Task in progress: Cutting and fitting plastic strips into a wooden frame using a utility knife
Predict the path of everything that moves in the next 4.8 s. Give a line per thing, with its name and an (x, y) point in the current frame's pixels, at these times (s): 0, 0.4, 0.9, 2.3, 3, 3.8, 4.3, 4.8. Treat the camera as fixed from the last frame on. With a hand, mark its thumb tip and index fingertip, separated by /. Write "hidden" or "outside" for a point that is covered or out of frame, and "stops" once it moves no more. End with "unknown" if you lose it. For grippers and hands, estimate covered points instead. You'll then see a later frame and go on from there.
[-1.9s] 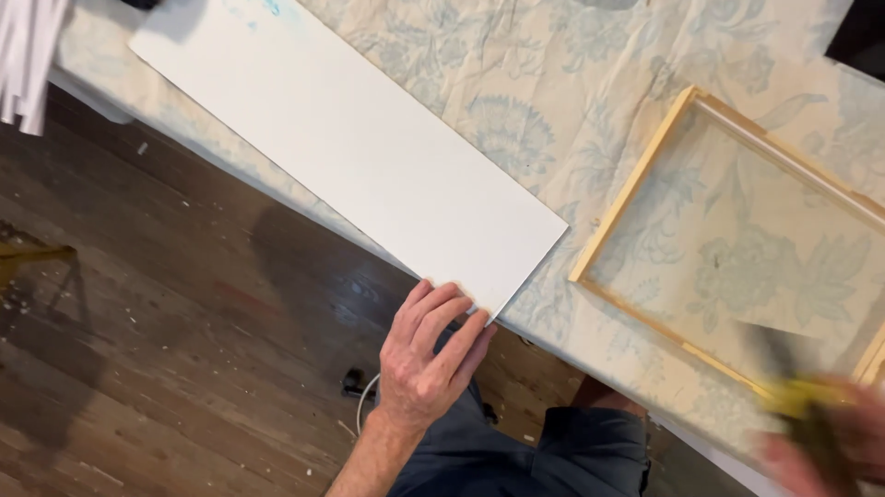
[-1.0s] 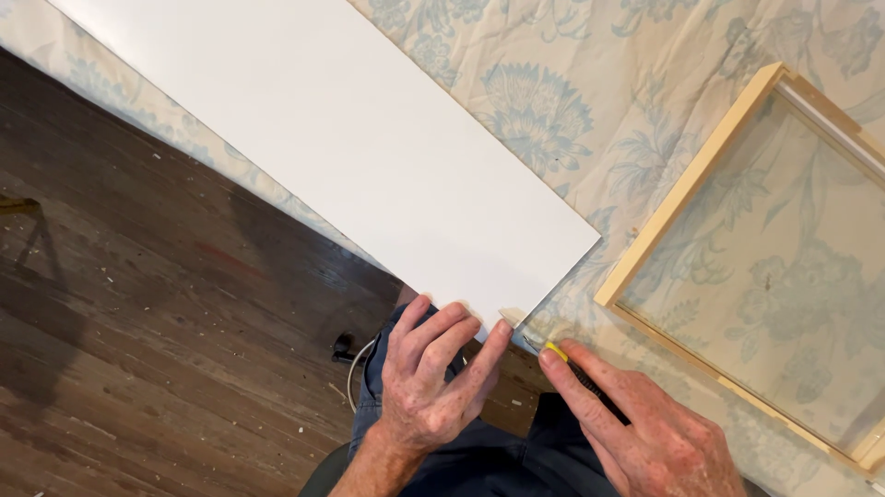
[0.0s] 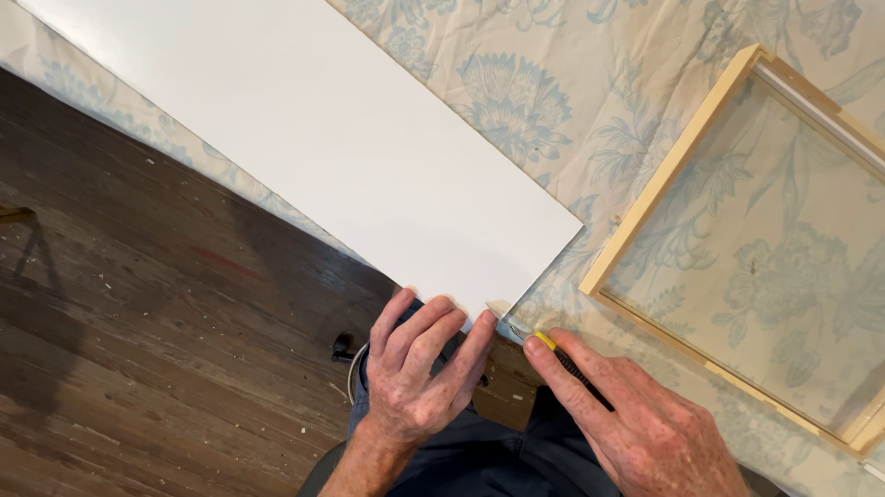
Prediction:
yellow and black utility knife: (574, 371) (584, 380) (593, 383) (573, 378) (587, 388) (572, 377) stops
right hand: (590, 390)/(533, 342) (607, 394)/(543, 348) (595, 403)/(549, 357) (572, 397)/(527, 348) (593, 405)/(544, 361) (561, 402)/(526, 349) (560, 403)/(521, 350) (569, 400)/(526, 354)

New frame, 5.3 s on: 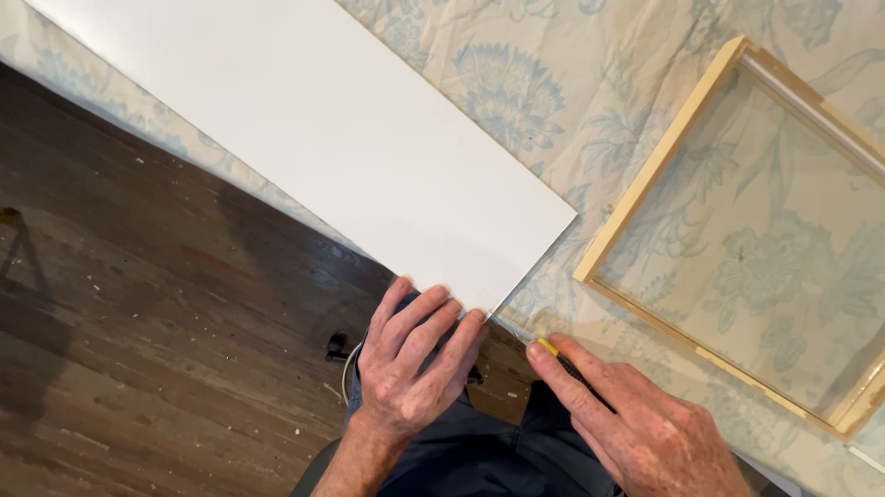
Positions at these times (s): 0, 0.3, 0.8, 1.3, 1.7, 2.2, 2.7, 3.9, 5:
yellow and black utility knife: (579, 377) (584, 380) (560, 369) (558, 369) (564, 373) (575, 383) (576, 380) (564, 381) (561, 375)
left hand: (487, 329)/(482, 315) (485, 331)/(479, 320) (483, 331)/(477, 320) (483, 328)/(479, 318) (484, 334)/(477, 323) (487, 335)/(477, 324) (485, 337)/(472, 326) stops
right hand: (586, 401)/(534, 350) (577, 402)/(540, 352) (555, 390)/(518, 345) (551, 387)/(514, 342) (561, 392)/(519, 347) (573, 403)/(533, 355) (560, 406)/(528, 355) (565, 399)/(516, 351) (548, 403)/(513, 350)

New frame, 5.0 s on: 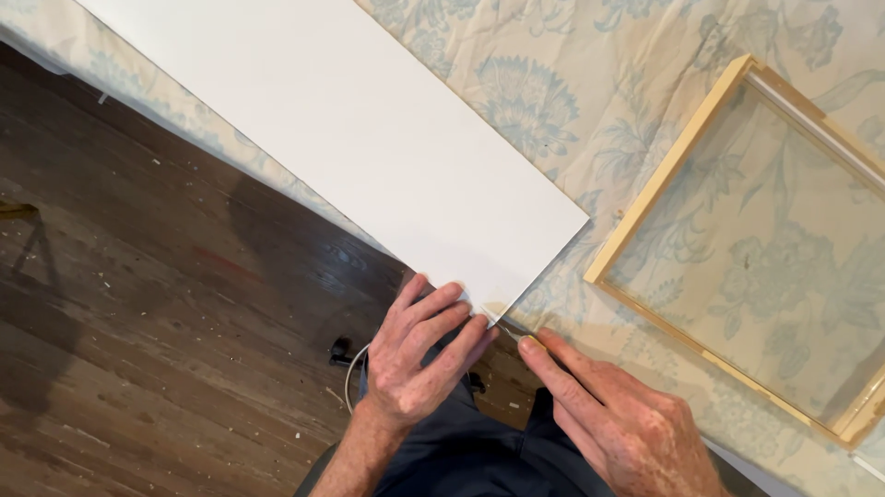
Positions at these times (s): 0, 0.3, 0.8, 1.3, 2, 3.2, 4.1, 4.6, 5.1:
yellow and black utility knife: (570, 371) (566, 377) (561, 380) (575, 390) (567, 379) (575, 390) outside outside outside
thin white plastic strip: (869, 477) (869, 477) (869, 477) (869, 477) (869, 477) (869, 477) (869, 477) (869, 477) (816, 469)
left hand: (493, 334)/(483, 324) (494, 332)/(482, 322) (495, 334)/(480, 325) (497, 332)/(480, 330) (492, 332)/(479, 324) (496, 333)/(478, 332) (547, 373)/(538, 376) outside outside
right hand: (556, 399)/(524, 345) (557, 397)/(521, 346) (563, 397)/(519, 349) (576, 408)/(532, 359) (554, 398)/(521, 347) (575, 408)/(532, 357) outside outside outside

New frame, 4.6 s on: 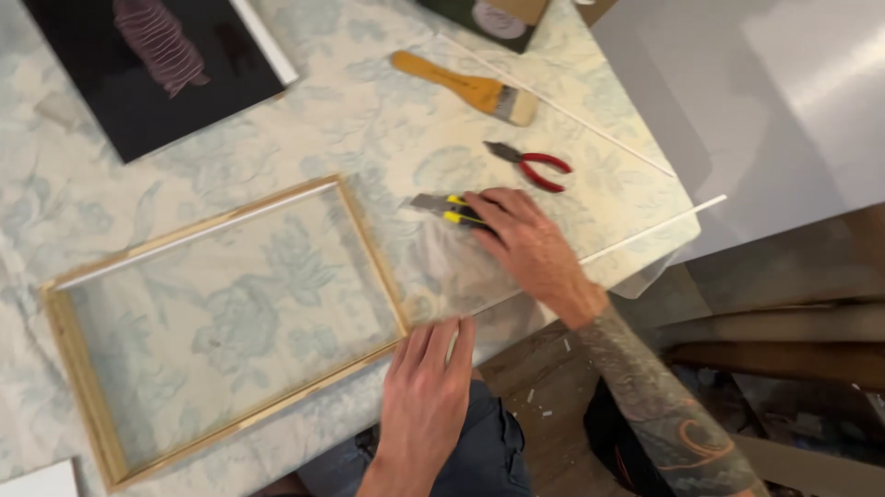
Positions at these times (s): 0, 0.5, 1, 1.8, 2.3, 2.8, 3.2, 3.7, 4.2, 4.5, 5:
yellow and black utility knife: (477, 214) (490, 208) (490, 208) (490, 208) (490, 208) (490, 208) (490, 208) (490, 208) (490, 208) (498, 222) (604, 204)
thin white plastic strip: (588, 258) (553, 287) (507, 400) (512, 405) (475, 330) (429, 363) (422, 370) (393, 387) (381, 390) (381, 388) (371, 386)
left hand: (454, 350)/(465, 326) (453, 344)/(461, 332) outside outside outside (221, 440)/(231, 418) (239, 439)/(254, 411) (271, 409)/(266, 403) (381, 345)/(390, 335) (389, 347)/(392, 350) (389, 355)/(395, 348)
right hand: (471, 234)/(468, 194) (568, 298)/(557, 274) (500, 411)/(470, 392) (567, 400)/(539, 371) (485, 330)/(446, 310) (410, 359)/(374, 349) (389, 359)/(369, 348) (422, 332)/(407, 328) (432, 323)/(421, 298) (491, 239)/(491, 205) (594, 250)/(608, 188)

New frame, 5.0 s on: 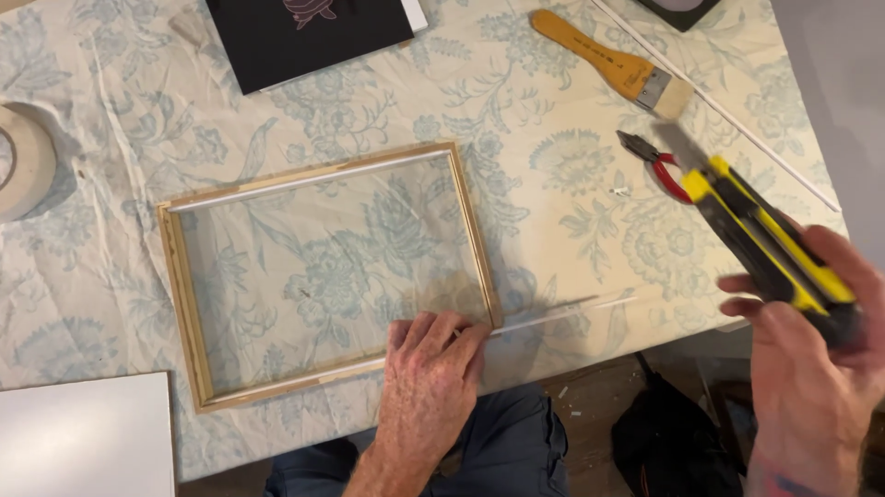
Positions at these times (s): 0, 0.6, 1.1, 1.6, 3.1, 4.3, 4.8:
yellow and black utility knife: (761, 237) (554, 404) (530, 397) (528, 400) (598, 410) (588, 420) (589, 417)
thin white plastic strip: (426, 351) (429, 351) (436, 342) (437, 344) (514, 355) stops
left hand: (478, 343)/(487, 338) (480, 335)/(485, 337) (475, 334)/(491, 327) (478, 339)/(494, 326) (563, 355)/(569, 342) stops
right hand: (769, 301)/(810, 230) (549, 482)/(547, 441) (552, 465)/(529, 412) (547, 450)/(528, 400) (605, 453)/(614, 403) (592, 457)/(600, 405) (600, 453)/(599, 403)

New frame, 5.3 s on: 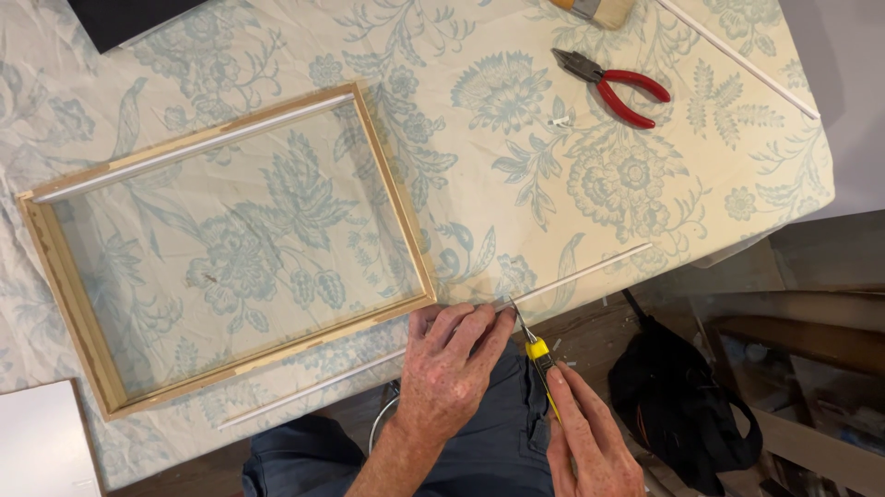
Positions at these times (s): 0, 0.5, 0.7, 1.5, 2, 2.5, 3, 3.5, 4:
left hand: (502, 325)/(507, 313) (501, 327)/(505, 317) (502, 328)/(507, 317) (512, 346)/(515, 317) (475, 345)/(522, 309) (516, 336)/(516, 312) (481, 320)/(509, 315) stops
right hand: (554, 423)/(549, 369) (555, 431)/(552, 374) (555, 432)/(551, 377) (562, 428)/(545, 366) (545, 425)/(545, 364) (549, 425)/(538, 366) (547, 422)/(540, 359) (549, 423)/(545, 353) (550, 421)/(554, 347)

